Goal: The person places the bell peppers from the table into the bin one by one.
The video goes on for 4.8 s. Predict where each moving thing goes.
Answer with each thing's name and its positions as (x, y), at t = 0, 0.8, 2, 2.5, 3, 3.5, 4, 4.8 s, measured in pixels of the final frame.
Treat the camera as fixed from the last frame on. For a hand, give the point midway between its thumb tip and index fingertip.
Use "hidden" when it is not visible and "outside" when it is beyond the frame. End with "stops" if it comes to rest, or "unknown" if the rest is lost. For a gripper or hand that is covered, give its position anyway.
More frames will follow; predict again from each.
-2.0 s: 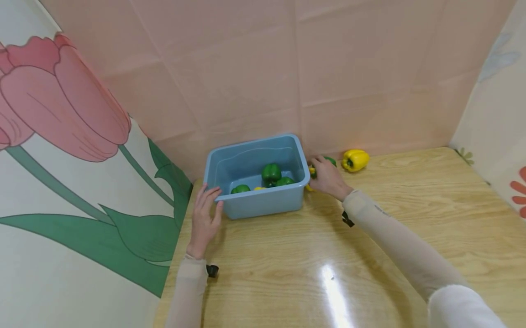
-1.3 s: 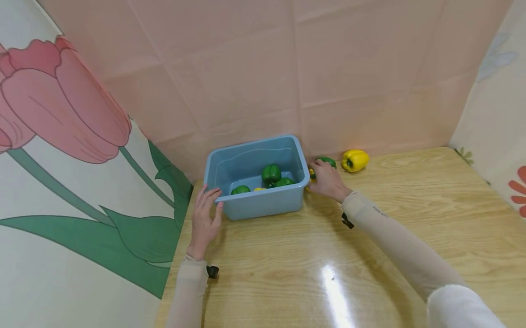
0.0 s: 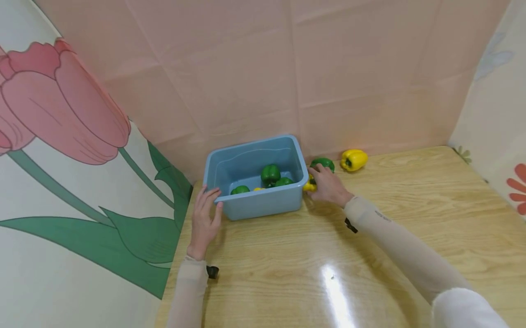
yellow bell pepper: (311, 184) (310, 188) (313, 181) (317, 175) (317, 167) (318, 159) (319, 150) (313, 141)
right hand: (317, 181) (316, 183) (320, 180) (323, 175) (323, 167) (323, 158) (324, 149) (318, 139)

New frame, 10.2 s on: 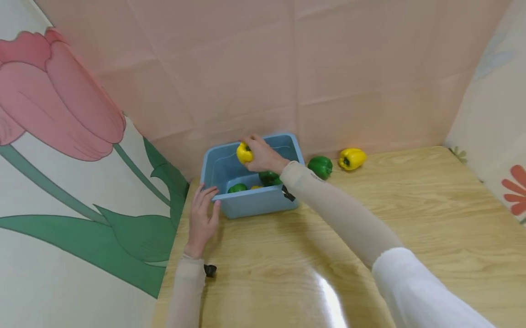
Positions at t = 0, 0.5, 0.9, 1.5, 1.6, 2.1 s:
yellow bell pepper: (245, 153) (240, 154) (237, 152) (233, 150) (232, 150) (235, 155)
right hand: (251, 151) (246, 154) (243, 151) (240, 149) stops

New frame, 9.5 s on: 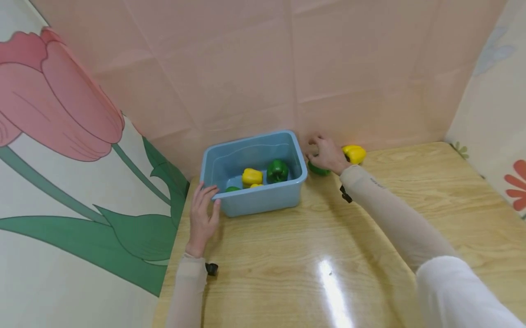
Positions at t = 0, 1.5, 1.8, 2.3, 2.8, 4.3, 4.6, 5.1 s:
green bell pepper: (320, 166) (317, 160) (316, 160) (315, 162) (315, 163) (316, 157) (317, 156) (319, 154)
right hand: (318, 149) (322, 159) (323, 161) (322, 163) (322, 163) (321, 158) (324, 156) (327, 154)

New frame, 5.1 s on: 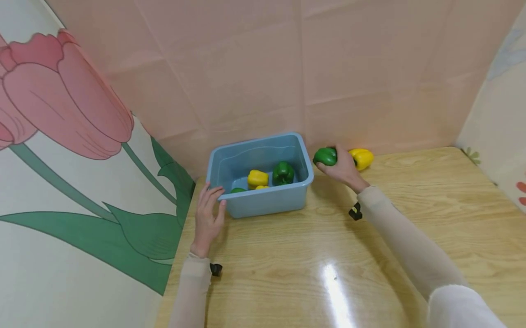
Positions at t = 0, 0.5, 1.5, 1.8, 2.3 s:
green bell pepper: (325, 157) (329, 154) (334, 147) (334, 145) (327, 142)
right hand: (333, 156) (336, 154) (338, 145) (338, 142) (332, 140)

